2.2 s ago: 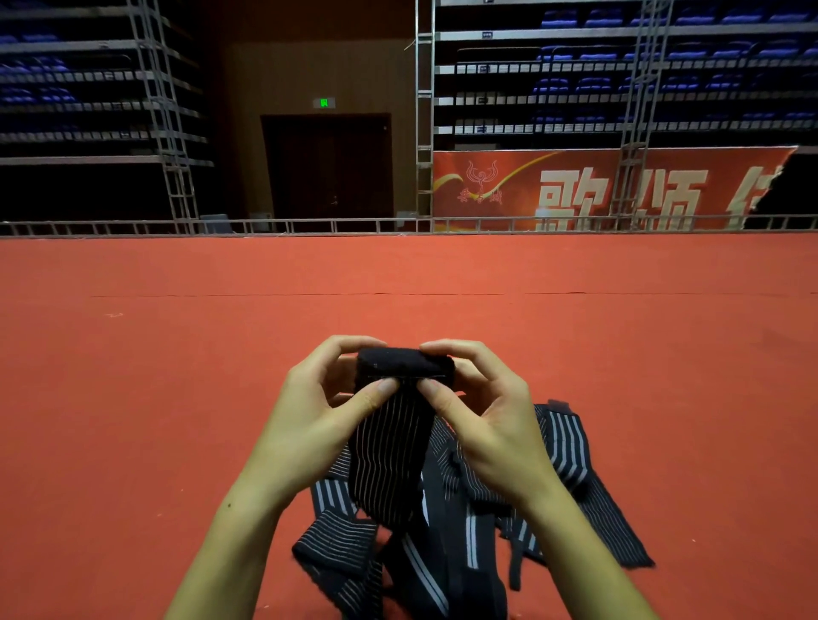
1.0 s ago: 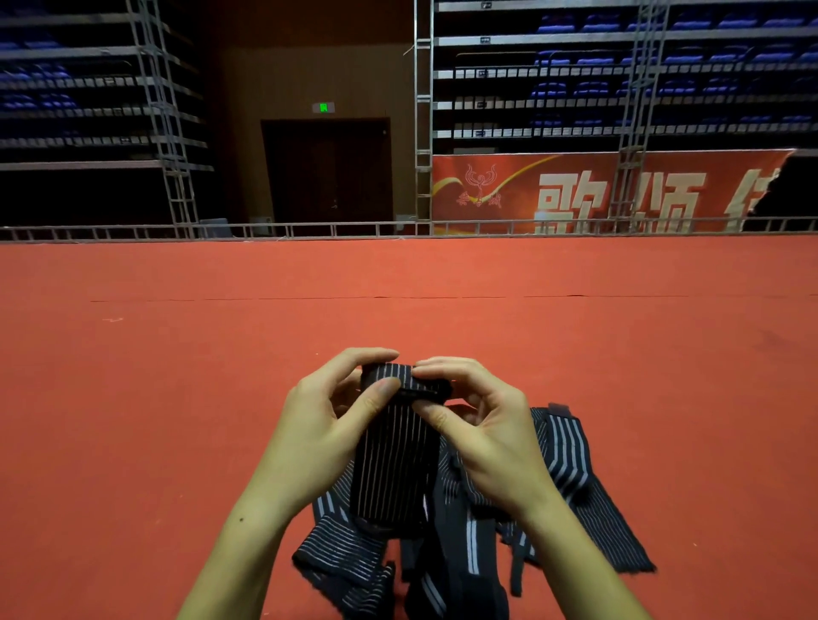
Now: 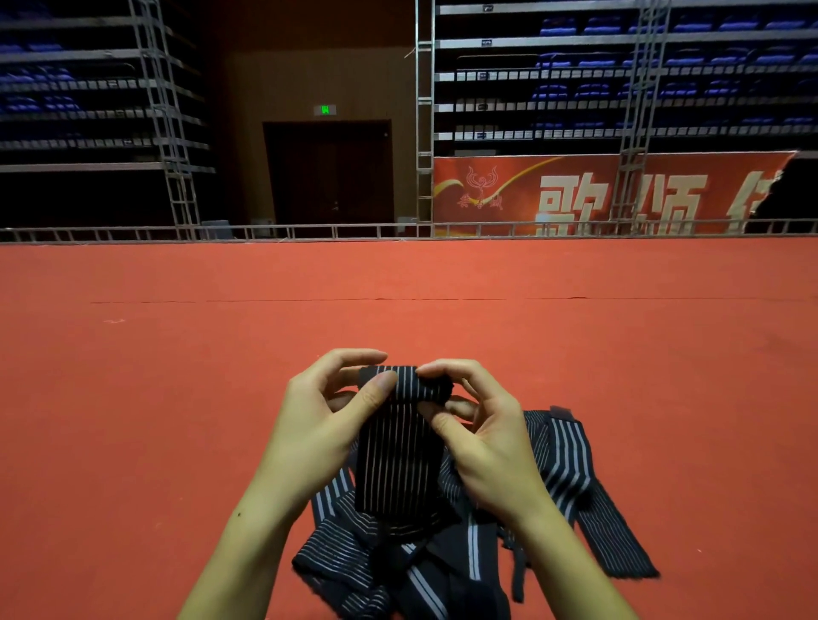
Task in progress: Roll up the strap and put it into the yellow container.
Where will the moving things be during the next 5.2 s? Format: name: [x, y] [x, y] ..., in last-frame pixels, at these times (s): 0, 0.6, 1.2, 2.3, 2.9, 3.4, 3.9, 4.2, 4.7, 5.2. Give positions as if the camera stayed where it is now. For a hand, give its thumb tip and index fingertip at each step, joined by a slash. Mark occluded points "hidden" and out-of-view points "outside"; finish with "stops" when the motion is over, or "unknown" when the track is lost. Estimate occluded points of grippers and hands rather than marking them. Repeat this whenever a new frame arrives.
black pinstriped strap: [401, 428] [408, 426] [407, 423] [393, 390] [399, 399] [404, 401] [438, 411] [501, 453] outside outside
left hand: [387, 377]/[384, 358] [389, 404]/[374, 361] [392, 391]/[390, 374] [376, 394]/[376, 363] [383, 424]/[386, 392] [396, 412]/[390, 373] [429, 432]/[413, 388] [476, 455]/[463, 413] outside outside
right hand: [430, 411]/[421, 379] [430, 408]/[433, 370] [434, 420]/[433, 385] [457, 426]/[455, 357] [424, 400]/[423, 358] [427, 425]/[431, 355] [452, 424]/[457, 381] [502, 459]/[510, 404] outside outside

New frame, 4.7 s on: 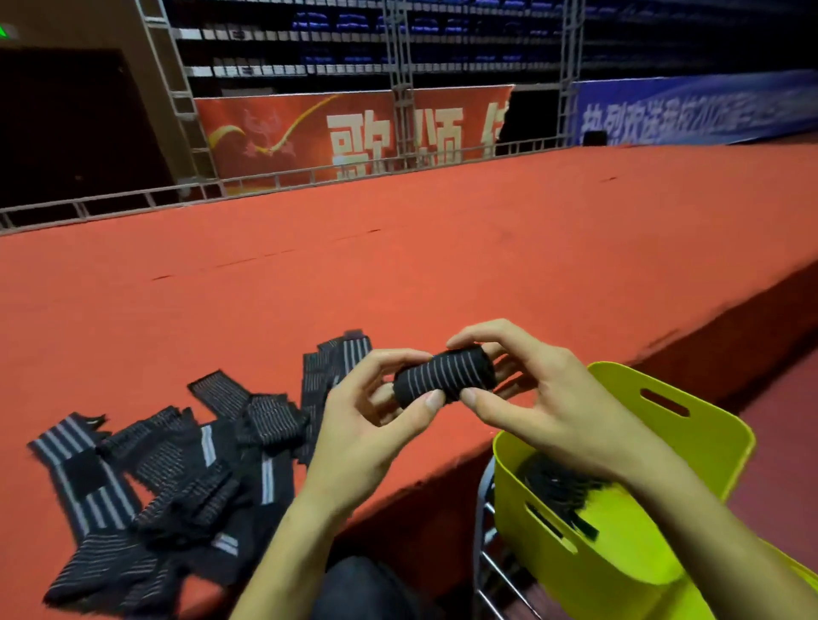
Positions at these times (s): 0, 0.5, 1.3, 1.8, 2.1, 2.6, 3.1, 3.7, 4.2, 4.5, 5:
black pinstriped strap: [444, 376] [626, 400] [638, 470] [631, 479] [633, 484] [602, 457] hidden hidden hidden hidden hidden
black pinstriped strap with velcro patch: [274, 422] [274, 422] [274, 422] [274, 422] [274, 422] [274, 422] [274, 422] [274, 422] [269, 429] [260, 419] [231, 420]
left hand: [436, 397]/[428, 364] [587, 417]/[583, 391] [579, 422]/[576, 401] [580, 422]/[576, 400] [577, 422]/[574, 399] [478, 393]/[458, 354] [177, 457]/[149, 418] [180, 440]/[162, 410] [226, 405]/[212, 381] [227, 388]/[211, 360] [194, 383]/[178, 357]
right hand: [467, 396]/[456, 349] [641, 422]/[634, 386] [639, 472]/[639, 444] [627, 478]/[634, 449] [620, 480]/[638, 450] [519, 400]/[524, 365] [249, 441]/[246, 397] [256, 403]/[272, 371] [260, 393]/[254, 368] [252, 396]/[244, 358] [224, 402]/[212, 371]

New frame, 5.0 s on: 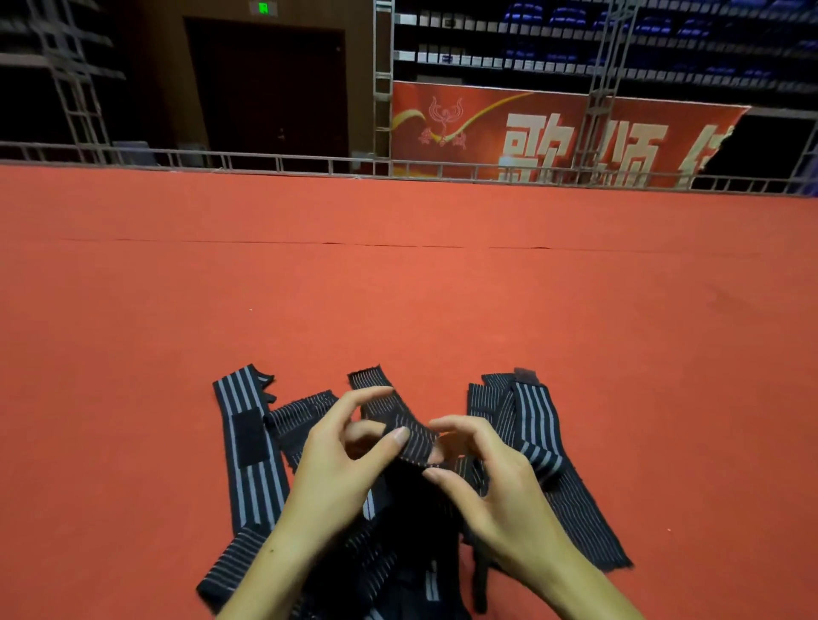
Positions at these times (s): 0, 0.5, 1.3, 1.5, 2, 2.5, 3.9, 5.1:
black pinstriped strap with velcro patch: [415, 473] [433, 467] [442, 447] [452, 442] [455, 457] [449, 458] [424, 461] [425, 429]
black strap with double grey stripe: [431, 578] [431, 578] [431, 578] [431, 578] [431, 578] [431, 578] [431, 578] [353, 523]
left hand: [404, 428]/[393, 387] [408, 434]/[389, 377] [410, 465]/[400, 412] [414, 454]/[412, 447] [399, 410]/[397, 380] [369, 370]/[363, 346] [389, 383]/[356, 313] [377, 400]/[353, 328]
right hand: [432, 468]/[433, 426] [468, 467]/[475, 432] [476, 424]/[486, 403] [499, 417]/[511, 398] [507, 404]/[521, 387] [514, 430]/[529, 409] [472, 401]/[481, 393] [440, 369]/[443, 360]

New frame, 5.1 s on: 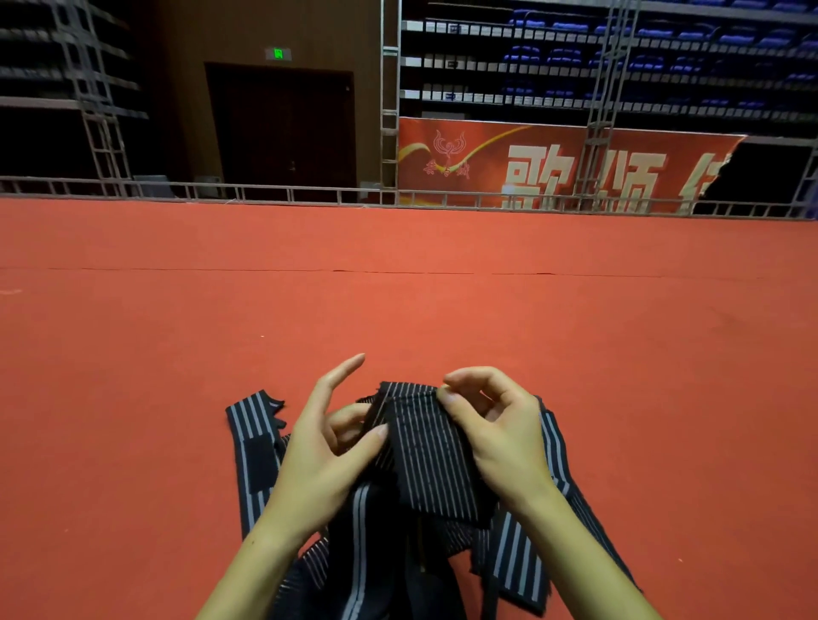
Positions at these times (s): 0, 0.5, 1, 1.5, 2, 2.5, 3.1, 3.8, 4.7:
black pinstriped strap with velcro patch: [431, 454] [438, 428] [426, 399] [432, 420] [433, 438] [424, 448] [415, 465] stops
black strap with double grey stripe: [360, 550] [371, 543] [448, 534] [443, 567] [452, 578] [454, 573] [456, 556] [456, 565] [457, 583]
left hand: [385, 425]/[363, 357] [388, 390]/[385, 341] [385, 377]/[379, 329] [357, 386]/[342, 339] [384, 387]/[371, 318] [387, 378]/[408, 354] [391, 397]/[379, 316] [373, 429]/[360, 343] [389, 393]/[381, 309]
right hand: [445, 395]/[447, 387] [475, 382]/[459, 373] [465, 366]/[452, 365] [463, 353]/[475, 362] [452, 371]/[471, 387] [450, 390]/[466, 401] [431, 420]/[436, 417] [423, 420]/[434, 410] [427, 385]/[436, 368]

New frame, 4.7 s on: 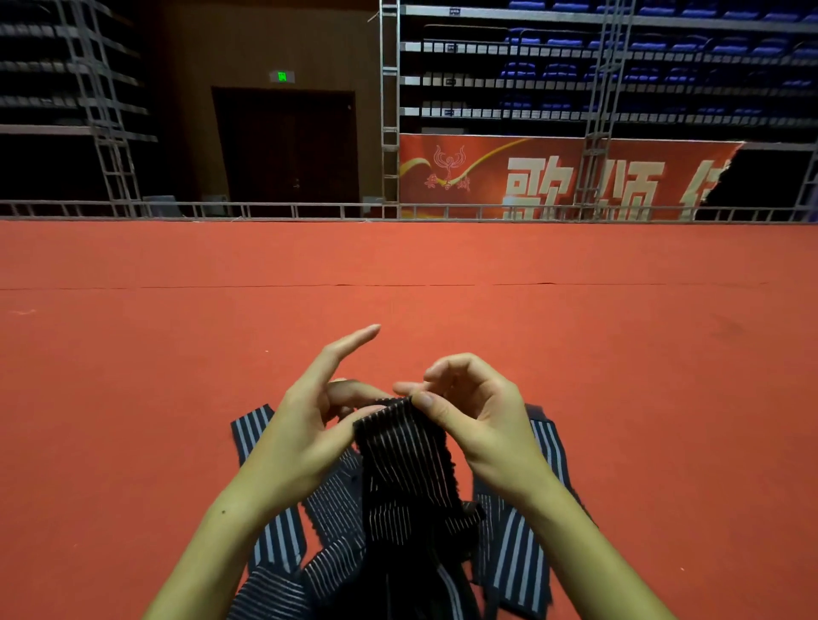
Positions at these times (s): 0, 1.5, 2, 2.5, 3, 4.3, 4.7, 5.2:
black pinstriped strap with velcro patch: [406, 473] [395, 482] [431, 411] [428, 341] [440, 312] [432, 324] [433, 335] [450, 335]
black strap with double grey stripe: [445, 585] outside outside [425, 500] [416, 452] [363, 463] [345, 473] [417, 464]
left hand: [382, 404]/[373, 324] [369, 393]/[363, 347] [360, 352]/[292, 298] [430, 405]/[372, 317] [421, 382]/[386, 311] [356, 408]/[339, 342] [334, 414]/[328, 352] [408, 401]/[395, 351]
right hand: [418, 396]/[427, 380] [424, 403]/[431, 367] [449, 212]/[459, 197] [447, 182]/[453, 172] [455, 166]/[463, 156] [509, 200]/[496, 177] [522, 227]/[512, 197] [471, 217]/[465, 183]

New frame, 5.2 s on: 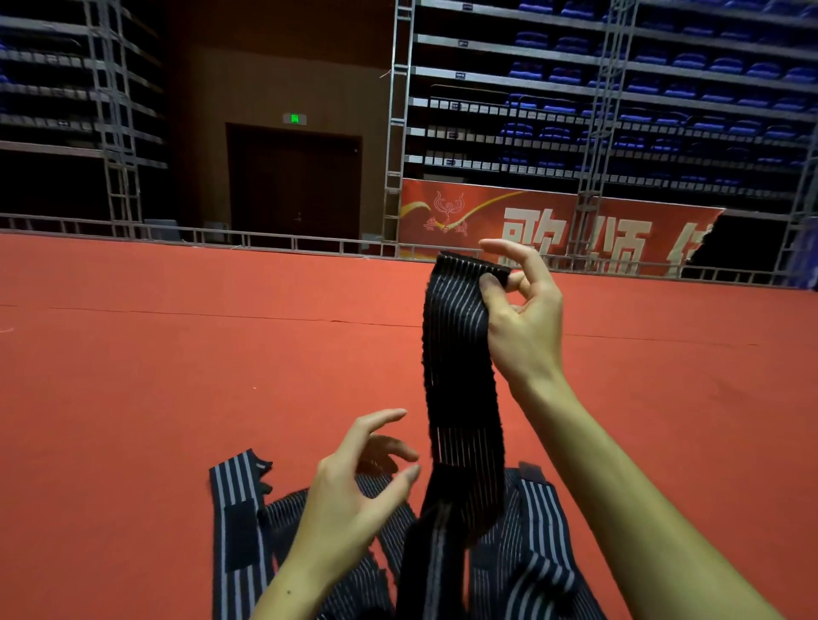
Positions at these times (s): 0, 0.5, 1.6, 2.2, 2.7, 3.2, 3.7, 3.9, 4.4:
black pinstriped strap with velcro patch: [463, 396] [478, 404] [503, 426] [420, 559] outside hidden hidden hidden hidden
black strap with double grey stripe: [433, 556] [433, 555] [334, 555] outside hidden hidden hidden hidden hidden
left hand: [414, 466]/[404, 411] [442, 481]/[433, 411] [307, 469]/[303, 421] [428, 364]/[402, 267] outside/[317, 393] unknown
right hand: [488, 277]/[485, 244] [532, 275]/[532, 237] [544, 304]/[547, 269] [470, 365]/[473, 327] [477, 605]/[471, 556] unknown

